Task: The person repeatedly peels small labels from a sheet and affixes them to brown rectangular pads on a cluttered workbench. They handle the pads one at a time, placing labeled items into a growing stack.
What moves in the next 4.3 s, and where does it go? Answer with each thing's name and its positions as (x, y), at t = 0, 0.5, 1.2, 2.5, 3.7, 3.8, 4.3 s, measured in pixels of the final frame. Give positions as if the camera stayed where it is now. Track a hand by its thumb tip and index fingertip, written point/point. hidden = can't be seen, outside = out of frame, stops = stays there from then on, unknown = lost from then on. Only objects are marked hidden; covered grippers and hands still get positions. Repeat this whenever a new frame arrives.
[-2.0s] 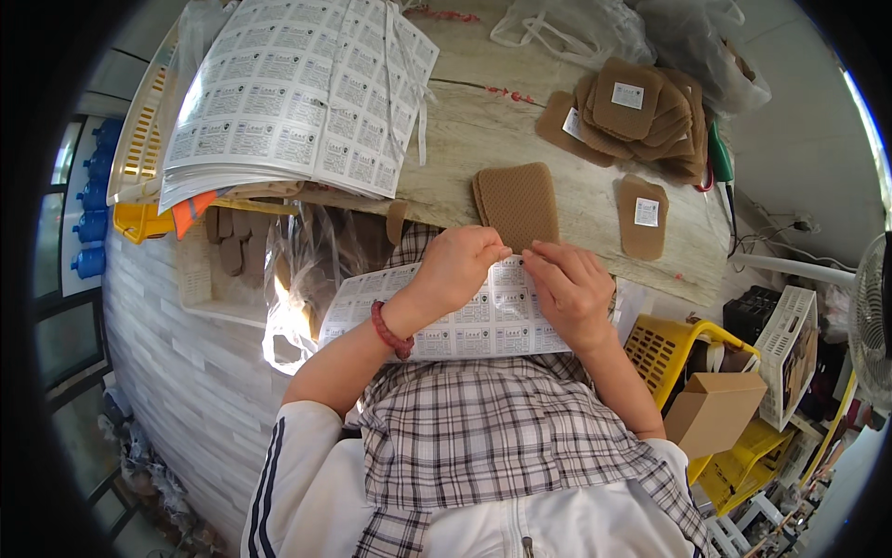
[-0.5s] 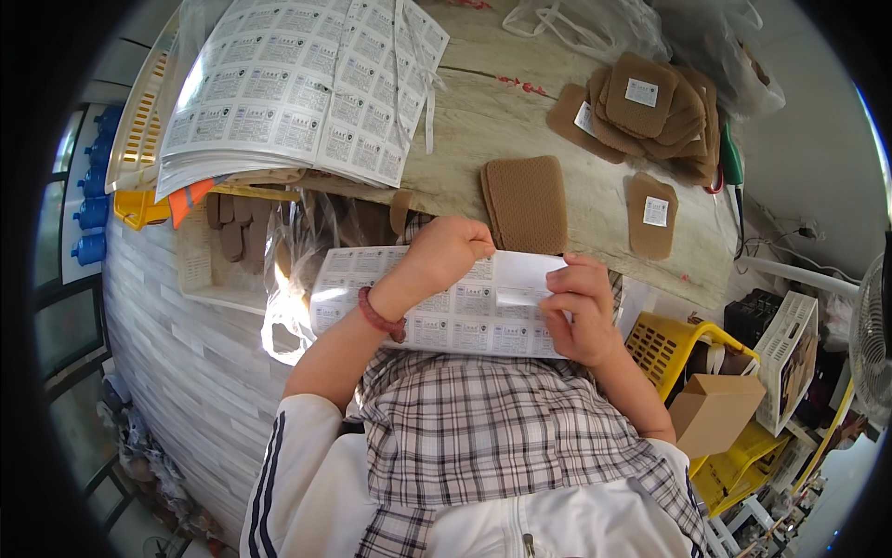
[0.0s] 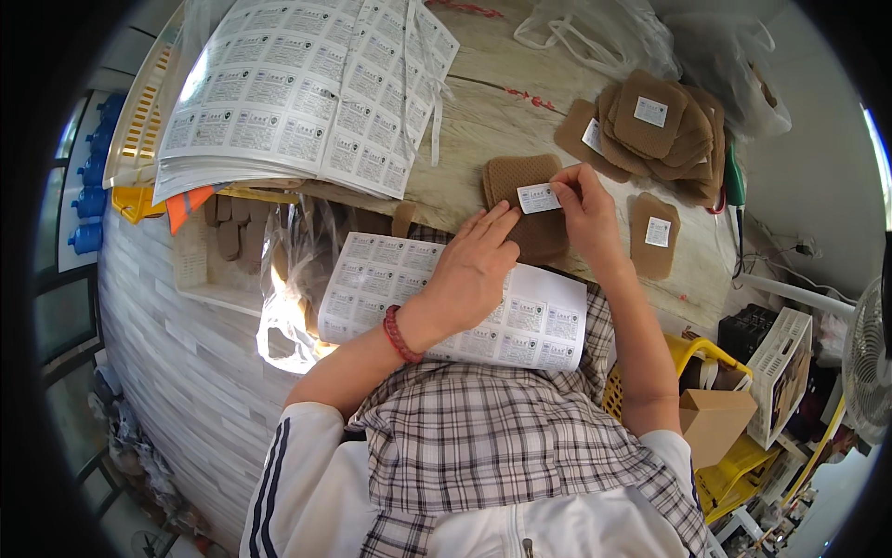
white label sheet: (453, 303) (452, 300) (453, 300) (452, 301) (457, 317) (456, 316) (473, 296)
brown rectangular pad: (528, 206) (528, 206) (528, 206) (579, 215) (655, 226) stops
small white label: (538, 198) (536, 194) (534, 196) (585, 207) (659, 220) stops
small white label: hidden hidden hidden hidden (504, 287) (504, 287) (573, 219)
left hand: (506, 262)/(501, 260) (503, 263)/(503, 258) (504, 263)/(504, 259) (501, 257)/(495, 259) (485, 267)/(480, 265) (484, 268)/(479, 265) (493, 259)/(491, 256)
right hand: (556, 185)/(559, 184) (553, 181)/(556, 180) (551, 181)/(556, 180) (630, 194)/(631, 189) (528, 282)/(530, 278) (527, 282)/(530, 280) (591, 221)/(591, 224)

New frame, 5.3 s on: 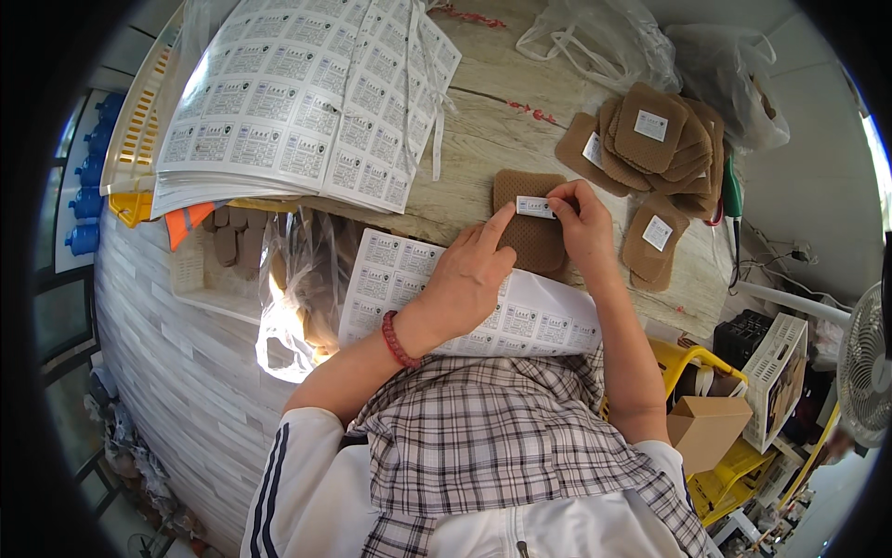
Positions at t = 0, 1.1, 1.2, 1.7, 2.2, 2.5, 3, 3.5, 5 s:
white label sheet: (471, 301) (469, 301) (471, 302) (474, 303) (485, 306) (477, 321) (475, 328) (485, 317) (486, 311)
brown rectangular pad: (531, 220) (532, 220) (530, 220) (548, 205) (640, 241) stops
small white label: (535, 208) (533, 209) (532, 208) (551, 194) (648, 235) stops
small white label: hidden hidden hidden hidden hidden (502, 286) (491, 293) (558, 236) (522, 219)
left hand: (497, 270)/(497, 267) (499, 273)/(501, 267) (500, 271)/(500, 267) (501, 272)/(498, 273) (521, 268)/(517, 268) (486, 283)/(481, 278) (472, 282)/(469, 280) (490, 280)/(488, 277) (492, 278)/(496, 272)
right hand: (551, 200)/(554, 198) (564, 199)/(564, 186) (564, 199)/(565, 191) (586, 189)/(592, 189) (647, 246)/(661, 224) (525, 293)/(527, 286) (514, 297)/(518, 295) (576, 232)/(576, 236) (540, 207)/(543, 202)

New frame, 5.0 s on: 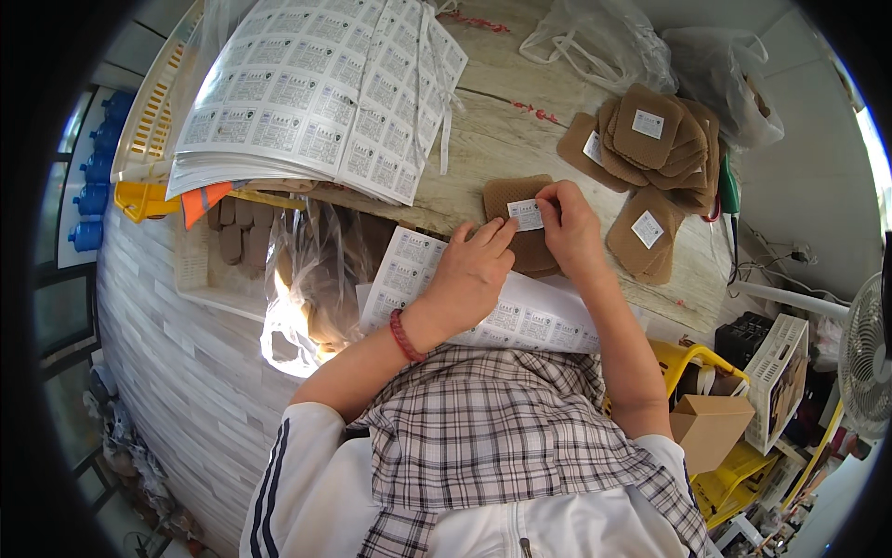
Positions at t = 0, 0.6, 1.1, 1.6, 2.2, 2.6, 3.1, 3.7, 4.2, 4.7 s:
white label sheet: (491, 303) (495, 304) (496, 300) (504, 319) (504, 320) (514, 307) stops
brown rectangular pad: (524, 223) (527, 226) (650, 227) stops
small white label: (525, 215) (525, 213) (654, 218) (655, 229) stops
small white label: hidden hidden hidden (505, 289) (507, 290) (549, 222) (526, 217) stops
right hand: (543, 203)/(545, 197) (548, 189)/(553, 177) (679, 213)/(691, 203) (533, 288)/(534, 279) (523, 302)/(528, 304) (568, 220)/(568, 221) (543, 209)/(547, 207) (542, 210)/(545, 209) (548, 209)/(554, 186) (547, 198)/(551, 196)

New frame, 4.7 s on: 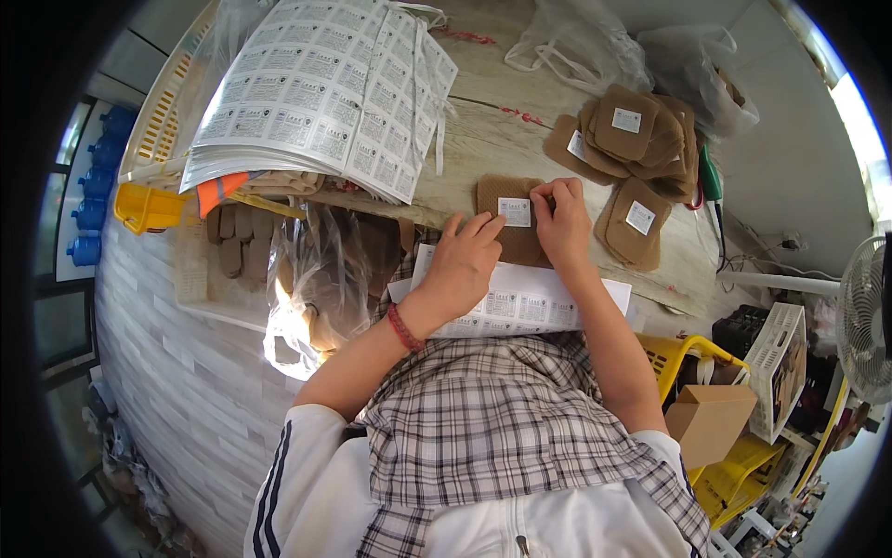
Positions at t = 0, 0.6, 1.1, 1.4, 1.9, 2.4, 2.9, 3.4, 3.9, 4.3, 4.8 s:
white label sheet: (510, 299) (518, 300) (526, 311) (520, 313) (527, 314) (530, 310) (528, 300) (529, 301) (527, 303) stops
brown rectangular pad: (514, 220) (619, 200) (635, 236) stops
small white label: (514, 212) (625, 194) (637, 229) stops
small white label: hidden hidden (491, 281) (484, 289) (484, 288) (513, 315) (523, 216) (520, 221) stops
left hand: (486, 260)/(486, 257) (489, 259)/(488, 260) (479, 271)/(479, 266) (475, 273)/(472, 270) (474, 271)/(471, 272) (470, 268)/(461, 271) (487, 263)/(482, 259) (489, 264)/(484, 260) (490, 266)/(485, 259) (488, 269)/(484, 266) (486, 270)/(484, 268)
right hand: (536, 195)/(540, 193) (648, 184)/(650, 183) (510, 282)/(514, 270) (512, 284)/(512, 277) (508, 284)/(509, 280) (539, 288)/(543, 288) (539, 205)/(541, 205) (536, 210)/(538, 208) (535, 213)/(538, 210) (535, 212)/(537, 211) (546, 205)/(548, 192)

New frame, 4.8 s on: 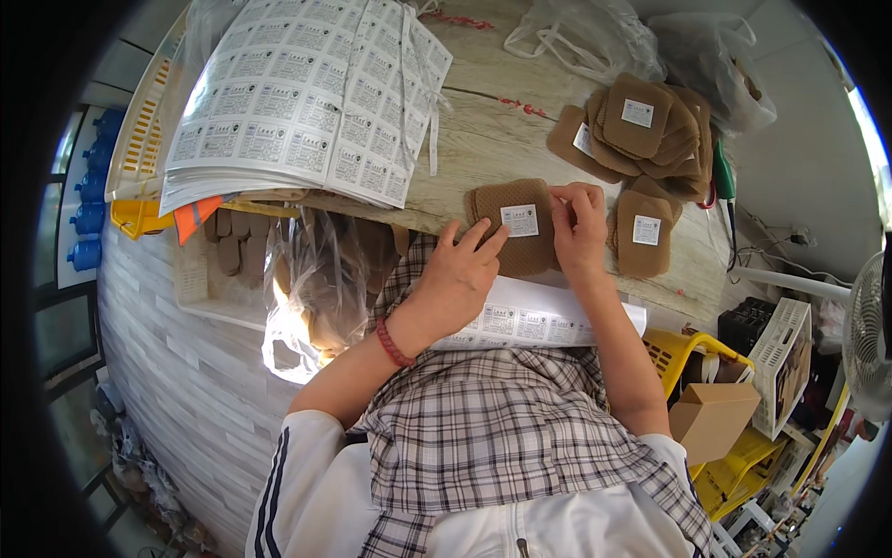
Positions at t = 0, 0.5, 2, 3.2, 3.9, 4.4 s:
brown rectangular pad: (517, 229) (517, 226) (629, 211) stops
small white label: (519, 220) (519, 215) (633, 209) stops
small white label: hidden hidden (459, 306) (514, 220) stops
right hand: (550, 204)/(552, 190) (546, 197)/(548, 194) (486, 295)/(487, 292) (532, 210)/(536, 208) (531, 209)/(534, 208) (532, 206)/(534, 191)

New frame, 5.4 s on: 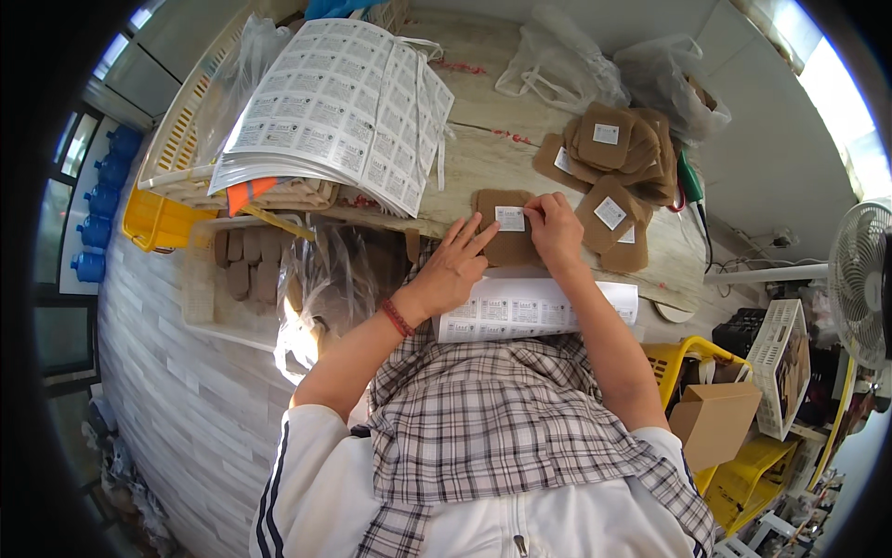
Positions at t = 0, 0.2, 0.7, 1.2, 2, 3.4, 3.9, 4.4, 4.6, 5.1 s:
white label sheet: (532, 310) (532, 310) (532, 310) (532, 310) (491, 307) (463, 309) (459, 308) (456, 309) (456, 308) (442, 311)
brown rectangular pad: (509, 227) (507, 227) (507, 227) (606, 211) stops
small white label: (510, 219) (507, 218) (508, 217) (610, 204) stops
left hand: (478, 270)/(470, 275) (478, 272)/(470, 275) (480, 274)/(471, 272) (481, 270)/(473, 270) (379, 302)/(368, 288) (486, 317)/(478, 307) (476, 322)/(464, 320) (374, 333)/(359, 332) (315, 297)/(309, 300) (453, 321)/(450, 319)
right hand: (529, 210)/(532, 205) (529, 209)/(532, 207) (529, 210)/(533, 207) (648, 207)/(655, 199) (587, 304)/(589, 287) (560, 318)/(564, 313) (502, 319)/(512, 315) (498, 320)/(506, 318) (502, 316)/(511, 313) (533, 326)/(534, 321)

